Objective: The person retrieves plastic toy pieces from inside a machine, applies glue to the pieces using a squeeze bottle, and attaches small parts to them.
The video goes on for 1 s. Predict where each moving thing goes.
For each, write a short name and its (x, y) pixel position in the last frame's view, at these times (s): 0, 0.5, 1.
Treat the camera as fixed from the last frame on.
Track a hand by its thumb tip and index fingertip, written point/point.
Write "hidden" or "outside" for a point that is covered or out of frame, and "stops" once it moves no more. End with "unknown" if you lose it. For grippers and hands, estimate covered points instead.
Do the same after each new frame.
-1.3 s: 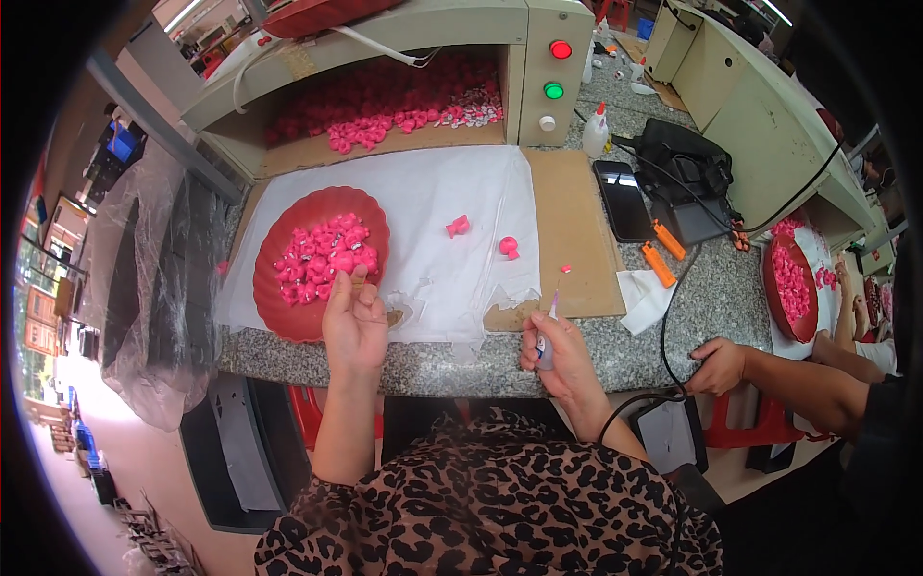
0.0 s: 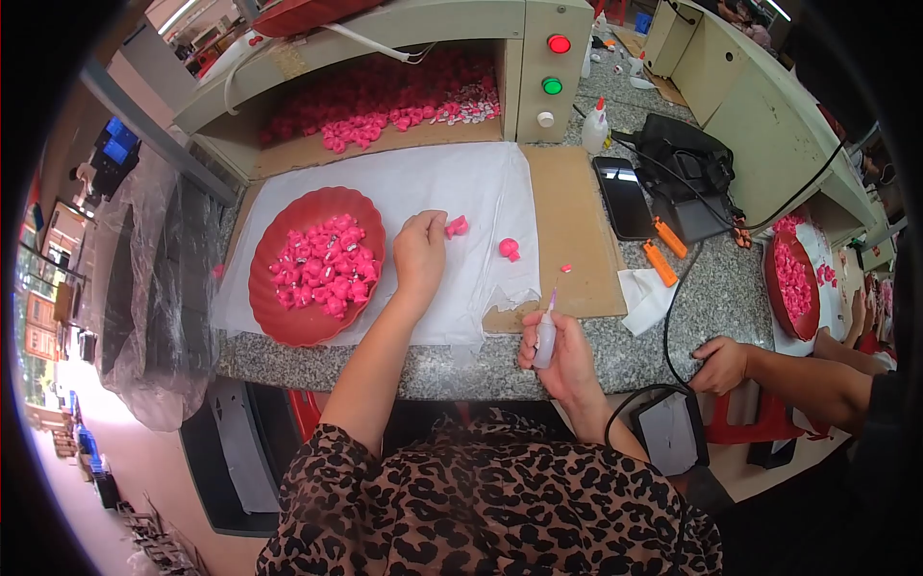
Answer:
left hand: (443, 220)/(444, 218) (463, 236)/(456, 229) (448, 249)/(445, 252)

